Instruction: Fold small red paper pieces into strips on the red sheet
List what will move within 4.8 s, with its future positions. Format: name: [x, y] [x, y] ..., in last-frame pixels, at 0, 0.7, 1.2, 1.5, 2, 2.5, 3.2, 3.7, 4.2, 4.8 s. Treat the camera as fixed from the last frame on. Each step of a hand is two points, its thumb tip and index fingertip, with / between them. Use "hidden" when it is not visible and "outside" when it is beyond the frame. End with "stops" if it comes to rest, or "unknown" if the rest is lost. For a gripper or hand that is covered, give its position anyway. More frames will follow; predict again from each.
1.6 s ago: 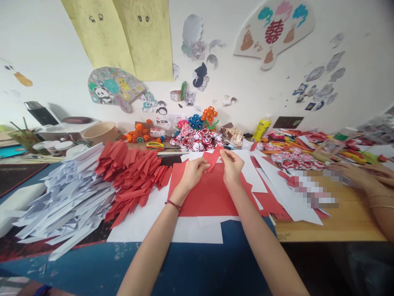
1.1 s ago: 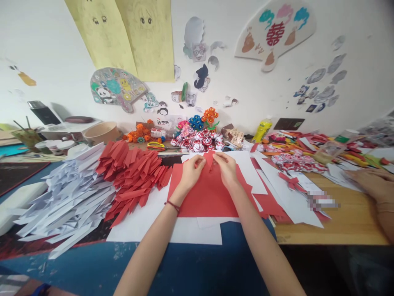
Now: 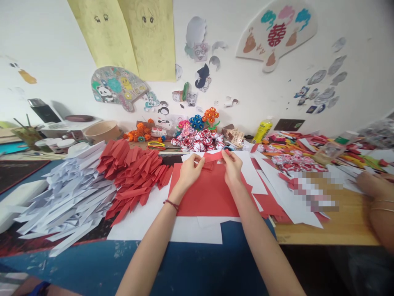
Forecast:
small red paper piece: [212, 160] [209, 159] [208, 157] [208, 158] [203, 162] [203, 161] [205, 162] [205, 163] stops
left hand: [203, 160]/[202, 162] [211, 168]/[209, 164] [211, 167]/[210, 160] [205, 163]/[206, 163] [196, 158]/[195, 160] [198, 154]/[199, 156] [202, 155]/[200, 158] stops
right hand: [224, 150]/[223, 154] [212, 155]/[211, 157] [210, 158]/[208, 158] [211, 157]/[207, 157] [203, 165]/[202, 161] [204, 162]/[203, 157] [204, 162]/[203, 157] [203, 161]/[202, 158] [203, 162]/[202, 162] [204, 161]/[203, 162]

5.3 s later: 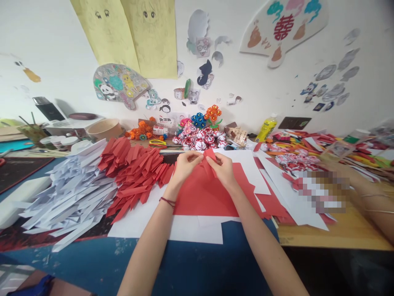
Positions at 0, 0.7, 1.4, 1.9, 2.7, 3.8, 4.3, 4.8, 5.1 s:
small red paper piece: [209, 161] [209, 165] [208, 165] [208, 166] [210, 154] [211, 153] stops
left hand: [205, 156]/[204, 158] [202, 155]/[202, 157] [203, 157]/[201, 162] [201, 157]/[201, 160] [198, 160]/[197, 163] [201, 164]/[204, 164] [203, 161]/[204, 150] [205, 159]/[204, 161] [205, 158]/[204, 162]
right hand: [208, 158]/[206, 158] [205, 161]/[204, 159] [206, 160]/[204, 159] [204, 162]/[207, 165] [220, 153]/[223, 147] [210, 161]/[217, 168] [208, 160]/[212, 167] [206, 163]/[204, 162] [206, 163]/[203, 160]

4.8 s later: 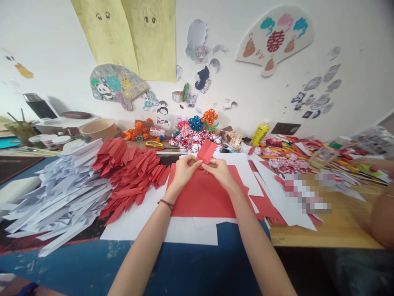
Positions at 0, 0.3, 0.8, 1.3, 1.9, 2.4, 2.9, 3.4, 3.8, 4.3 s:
small red paper piece: [206, 152] [207, 152] [209, 151] [209, 151] [210, 153] [212, 153] [211, 154] [207, 158] [202, 162] [203, 162]
left hand: [202, 161]/[200, 163] [202, 160]/[200, 164] [201, 160]/[201, 162] [201, 159]/[203, 162] [200, 158]/[201, 162] [203, 162]/[203, 167] [201, 160]/[201, 163] [199, 159]/[199, 163] [193, 159]/[195, 159] [196, 157]/[198, 158]
right hand: [202, 165]/[200, 164] [202, 165]/[200, 162] [204, 162]/[203, 163] [205, 162]/[203, 161] [203, 164]/[201, 165] [206, 163]/[206, 164] [203, 165]/[204, 165] [205, 162]/[204, 162] [200, 163]/[210, 170] [201, 163]/[208, 170]

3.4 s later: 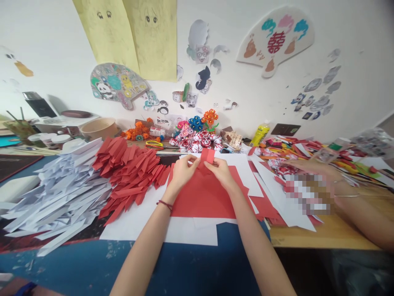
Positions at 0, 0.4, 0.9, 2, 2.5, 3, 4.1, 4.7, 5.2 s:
right hand: [205, 162]/[204, 162] [200, 164]/[210, 170] [200, 164]/[208, 170] [201, 163]/[200, 165] [201, 162]/[201, 166] [201, 163]/[207, 170] [200, 164]/[204, 169] [201, 163]/[209, 170] [200, 165]/[210, 171]

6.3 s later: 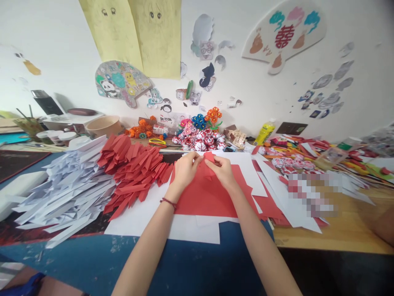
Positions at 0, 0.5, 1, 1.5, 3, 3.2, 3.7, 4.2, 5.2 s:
small red paper piece: [208, 163] [201, 157] [210, 160] [205, 151] [208, 151] stops
left hand: [202, 157]/[200, 162] [194, 150]/[194, 152] [205, 165]/[199, 170] [204, 159]/[201, 164] [204, 162]/[204, 161] [202, 160]/[202, 159] [203, 159]/[202, 159] [203, 158]/[198, 151] [203, 158]/[202, 161]
right hand: [206, 161]/[215, 168] [203, 164]/[201, 163] [218, 153]/[220, 147] [208, 160]/[205, 161] [209, 159]/[213, 165] [209, 159]/[211, 164] [206, 162]/[209, 166] [205, 163]/[204, 164] [205, 163]/[205, 165]

